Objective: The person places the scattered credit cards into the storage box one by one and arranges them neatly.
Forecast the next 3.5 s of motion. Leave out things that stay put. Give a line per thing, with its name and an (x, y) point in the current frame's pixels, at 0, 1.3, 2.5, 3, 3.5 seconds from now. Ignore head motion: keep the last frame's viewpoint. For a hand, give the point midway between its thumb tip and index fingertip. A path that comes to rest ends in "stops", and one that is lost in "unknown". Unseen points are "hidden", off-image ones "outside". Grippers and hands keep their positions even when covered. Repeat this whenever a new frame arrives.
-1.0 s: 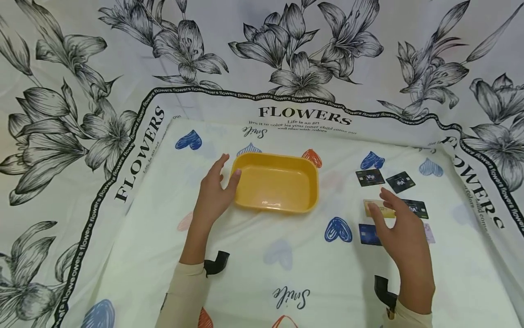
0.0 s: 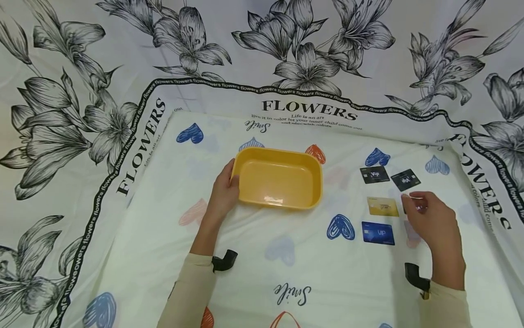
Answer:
black VIP card: (375, 175) (368, 176) (260, 172) (254, 173) (253, 174)
right hand: (405, 196) (377, 170) (264, 168) (261, 172) (260, 175)

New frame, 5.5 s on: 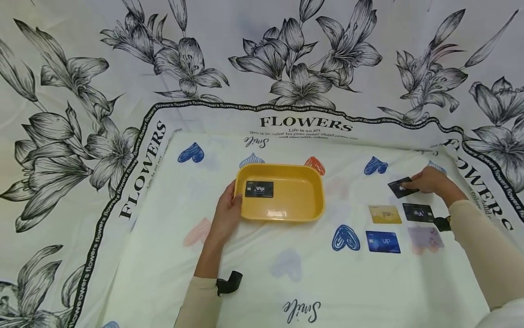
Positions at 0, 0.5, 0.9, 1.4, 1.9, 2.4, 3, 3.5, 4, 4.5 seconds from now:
black VIP card: (401, 185) (396, 185) (375, 180) (314, 183) (288, 191) stops

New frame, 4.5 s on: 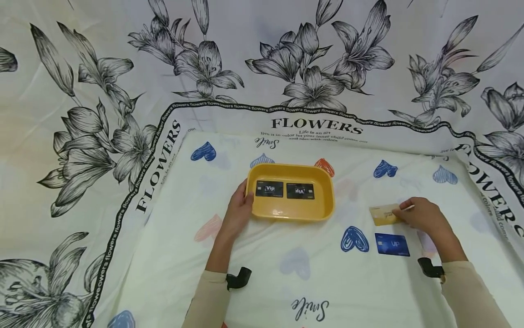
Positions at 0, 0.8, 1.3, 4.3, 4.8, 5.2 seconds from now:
gold VIP card: (386, 215) (312, 187) (273, 207) (268, 206) stops
light purple card: (427, 242) (427, 242) (427, 242) hidden hidden (432, 232)
right hand: (396, 213) (322, 184) (279, 201) unknown

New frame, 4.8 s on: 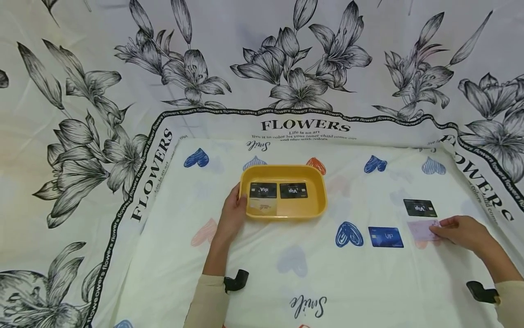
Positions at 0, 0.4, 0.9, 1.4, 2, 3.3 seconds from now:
light purple card: hidden (423, 223) (376, 194) (331, 185) (319, 189) (292, 206)

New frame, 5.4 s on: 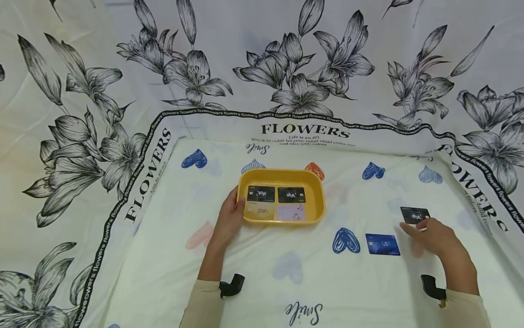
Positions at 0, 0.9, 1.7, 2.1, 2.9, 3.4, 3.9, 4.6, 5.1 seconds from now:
blue VIP card: (382, 244) (373, 243) (375, 227) (364, 208) (308, 186) (280, 190) (267, 194) (260, 193) (258, 193)
right hand: (407, 229) (379, 238) (384, 223) (374, 206) (317, 181) (287, 184) (273, 188) (267, 189) (266, 192)

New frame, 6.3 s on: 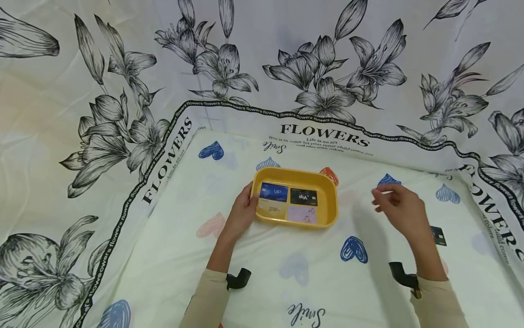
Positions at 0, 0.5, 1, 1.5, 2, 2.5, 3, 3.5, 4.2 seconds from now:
black VIP card: (438, 236) (438, 236) (434, 235) (405, 226) (385, 222) (385, 224) (370, 206) (324, 192) (302, 195)

